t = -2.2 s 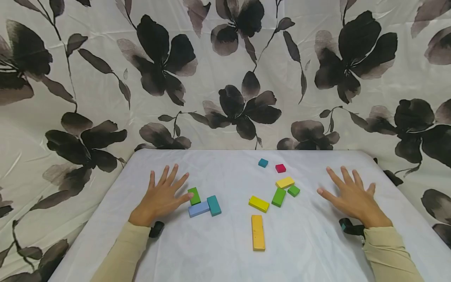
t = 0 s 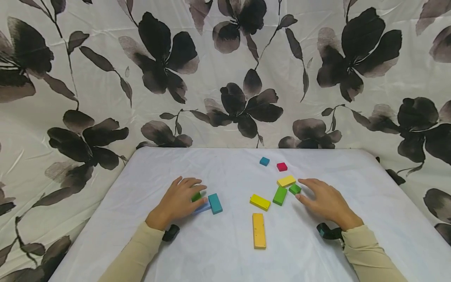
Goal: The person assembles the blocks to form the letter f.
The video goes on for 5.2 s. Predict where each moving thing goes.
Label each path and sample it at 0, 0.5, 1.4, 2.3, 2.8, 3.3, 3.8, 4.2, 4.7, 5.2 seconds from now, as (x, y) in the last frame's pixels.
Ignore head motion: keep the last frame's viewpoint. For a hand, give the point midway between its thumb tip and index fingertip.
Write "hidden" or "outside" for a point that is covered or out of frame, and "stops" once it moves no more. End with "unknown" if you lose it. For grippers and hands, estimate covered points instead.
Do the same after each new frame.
left hand: (201, 192) (204, 195) (218, 204) (237, 210) (244, 215) (247, 222) (249, 226) (249, 226) (250, 227) (248, 222)
right hand: (290, 187) (286, 191) (271, 200) (261, 211) (258, 220) (255, 225) stops

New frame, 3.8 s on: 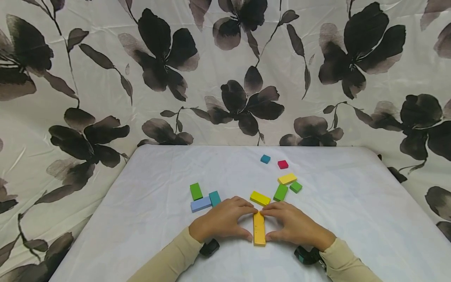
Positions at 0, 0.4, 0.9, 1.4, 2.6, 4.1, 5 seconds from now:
long orange-yellow block: (259, 229) (259, 229) (258, 227) (258, 226) (245, 222) (239, 226) (238, 229)
left hand: (250, 223) (250, 224) (250, 225) (248, 220) (236, 208) (231, 213) (230, 216)
right hand: (254, 224) (254, 224) (253, 225) (253, 225) (241, 224) (235, 228) (234, 233)

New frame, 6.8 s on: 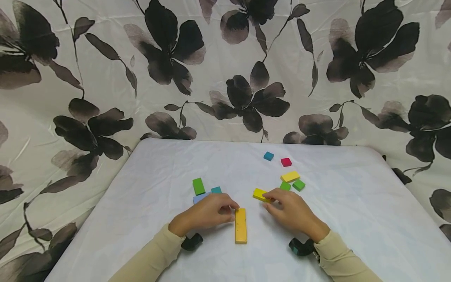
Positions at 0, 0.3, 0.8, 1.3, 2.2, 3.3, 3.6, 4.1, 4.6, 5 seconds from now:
bright yellow block: (263, 195) (263, 195) (263, 195) (263, 195) (262, 196) (260, 195) (259, 196) (256, 196) (253, 194) (251, 193)
left hand: (230, 212) (232, 217) (236, 227) (237, 231) (237, 237) stops
right hand: (257, 201) (258, 196) (255, 189) (253, 191) (251, 195) (248, 192) (246, 192) (244, 192) (242, 191) (240, 189)

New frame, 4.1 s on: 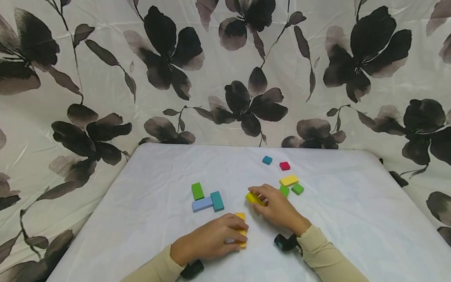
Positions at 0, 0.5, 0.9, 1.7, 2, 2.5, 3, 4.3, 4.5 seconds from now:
bright yellow block: (255, 200) (253, 198) (250, 197) (245, 198) (246, 198) (245, 198) (247, 198) (242, 199) (241, 199)
right hand: (243, 197) (242, 195) (239, 193) (234, 192) stops

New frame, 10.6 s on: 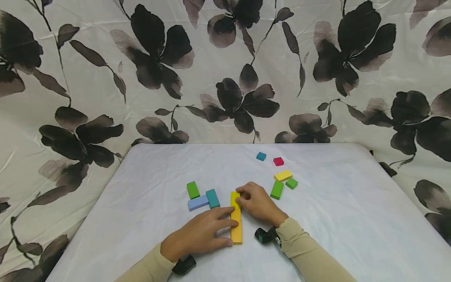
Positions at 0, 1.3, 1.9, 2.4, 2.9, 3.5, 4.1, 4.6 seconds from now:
right hand: (230, 194) (243, 183) (260, 177) (271, 178) (275, 179) (273, 182) (270, 185) (268, 187)

